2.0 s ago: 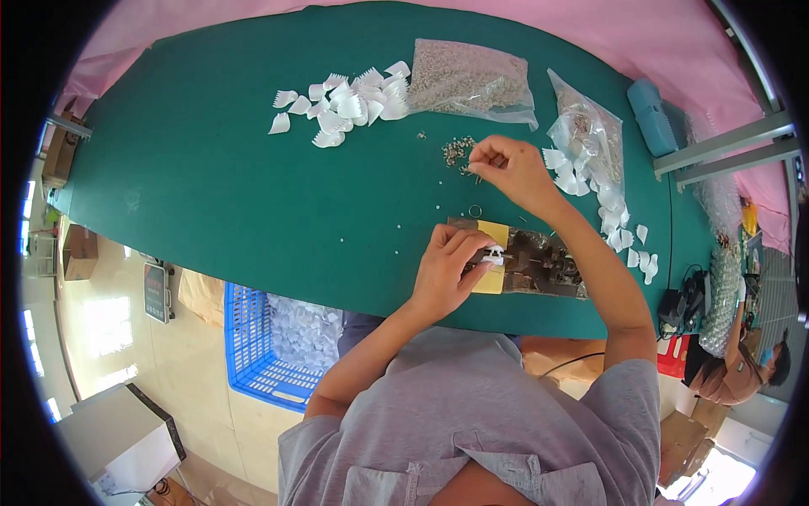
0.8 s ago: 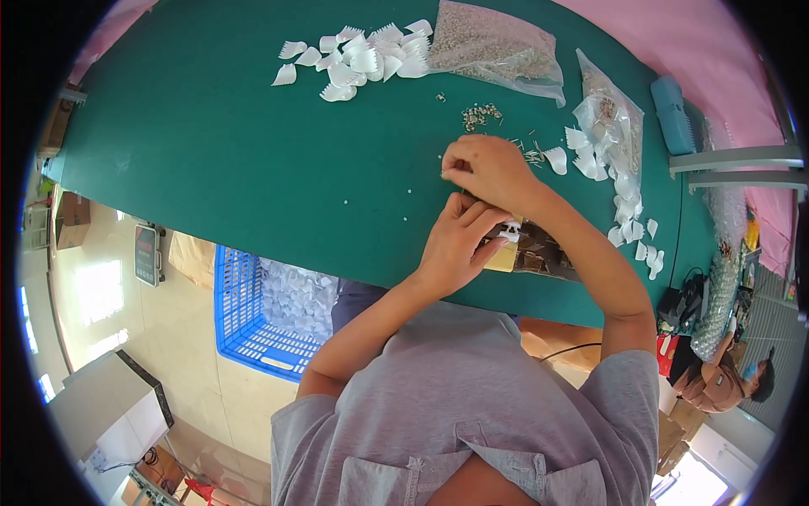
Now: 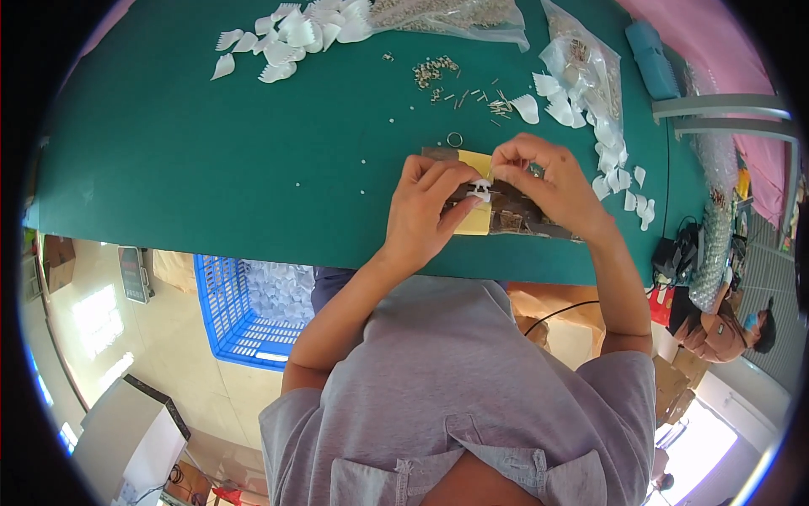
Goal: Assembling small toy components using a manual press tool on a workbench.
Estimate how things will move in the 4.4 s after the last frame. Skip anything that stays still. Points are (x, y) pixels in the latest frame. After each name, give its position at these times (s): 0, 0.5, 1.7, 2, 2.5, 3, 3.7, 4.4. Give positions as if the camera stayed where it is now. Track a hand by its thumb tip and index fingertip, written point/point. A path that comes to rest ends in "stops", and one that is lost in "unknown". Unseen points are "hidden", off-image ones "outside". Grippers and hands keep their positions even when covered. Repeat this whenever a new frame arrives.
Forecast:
white plastic claw clip: (480, 191) (478, 193) (478, 192) (473, 189) (472, 188) (250, 290) hidden hidden
left hand: (472, 202)/(473, 179) (472, 203)/(472, 180) (485, 206)/(471, 186) (485, 205)/(466, 186) (477, 199)/(469, 185) (268, 302)/(251, 288) (364, 49)/(360, 46) (452, 233)/(472, 222)
right hand: (497, 170)/(499, 168) (491, 187)/(493, 183) (619, 212)/(616, 211) (610, 208)/(604, 212) (659, 196)/(632, 206) (635, 207)/(624, 208) (631, 206)/(628, 199) (500, 176)/(484, 173)

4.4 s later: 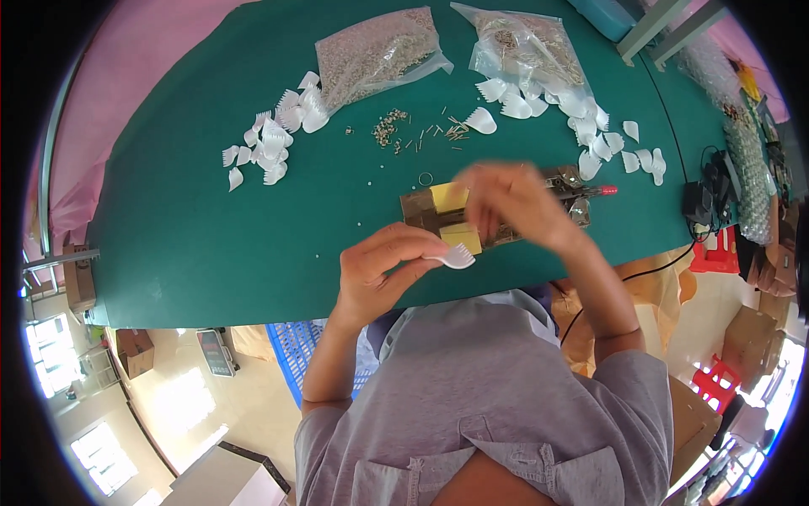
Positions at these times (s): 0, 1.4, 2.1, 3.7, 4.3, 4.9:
white toothed clip half: (456, 257) (451, 220) (455, 224) (458, 223) (461, 221) (465, 220)
white toothed clip half: (480, 120) hidden (452, 212) (457, 216) (458, 211) (462, 210)
left hand: (432, 262)/(440, 248) (444, 219)/(428, 188) (447, 229)/(434, 181) (456, 229)/(460, 206) (458, 229)/(453, 208) (463, 229)/(456, 207)
right hand: (466, 197)/(454, 199) (438, 197)/(440, 193) (467, 226)/(454, 202) (479, 211)/(478, 207) (464, 154)/(458, 145) (410, 146)/(407, 139)

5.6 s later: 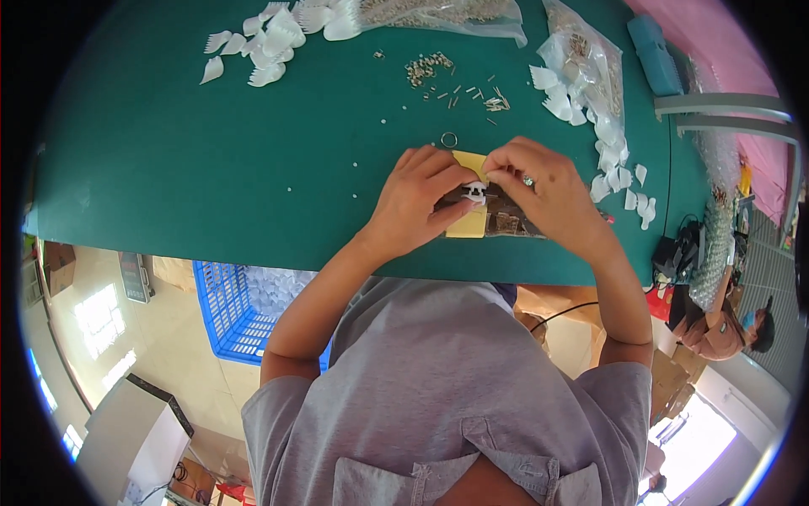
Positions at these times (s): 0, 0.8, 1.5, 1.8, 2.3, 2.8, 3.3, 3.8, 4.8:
white toothed clip half: (474, 197) (471, 198) (467, 192) (464, 191) (465, 196) (465, 195) (304, 291) hidden hidden
white toothed clip half: (475, 186) (469, 188) (470, 182) (466, 181) (466, 187) (466, 187) (303, 281) hidden hidden
white toothed clip half: (265, 75) (265, 75) (265, 75) (265, 75) (265, 75) (265, 75) (265, 75) (269, 72) (247, 125)
left hand: (469, 205)/(471, 182) (468, 204)/(468, 186) (464, 199)/(461, 183) (461, 197)/(459, 183) (469, 201)/(463, 186) (468, 198)/(464, 185) (302, 289)/(296, 256) (272, 77)/(264, 68) (453, 225)/(467, 215)
right hand: (493, 170)/(493, 166) (481, 196)/(483, 188) (601, 194)/(601, 183) (614, 204)/(605, 205) (613, 201)/(603, 204) (667, 195)/(642, 217) (635, 202)/(627, 204) (635, 206)/(625, 205) (495, 176)/(501, 166)

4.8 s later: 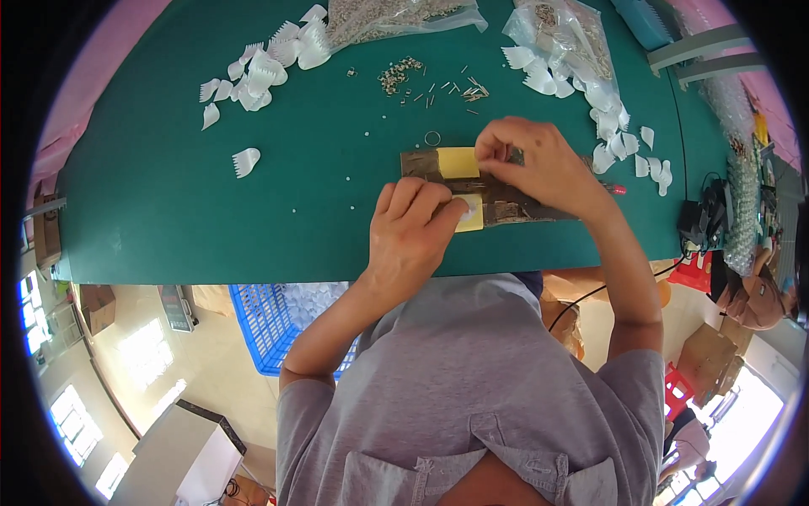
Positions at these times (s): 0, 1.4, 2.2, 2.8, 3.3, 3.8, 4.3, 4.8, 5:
white toothed clip half: (464, 209) (460, 194) stops
white toothed clip half: hidden (515, 139) (461, 181) stops
left hand: (450, 220)/(460, 208) (459, 199)/(451, 167) (454, 203)/(449, 176) (454, 201)/(449, 169) (461, 199)/(451, 178) stops
right hand: (486, 165)/(490, 154) (528, 146)/(523, 130) (480, 166)/(476, 162) (468, 179)/(468, 177) (470, 104)/(472, 100) (415, 92)/(417, 87) (448, 129)/(452, 128) (469, 178)/(474, 176) (471, 180)/(475, 178)

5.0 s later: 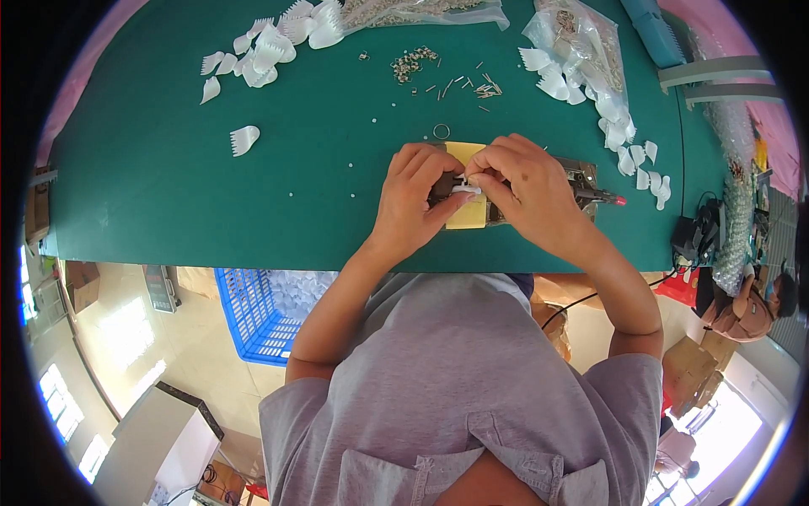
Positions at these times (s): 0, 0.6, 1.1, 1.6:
right hand: (475, 178)/(479, 175) (471, 180)/(477, 173) (466, 177)/(467, 162) (647, 188)/(633, 189)

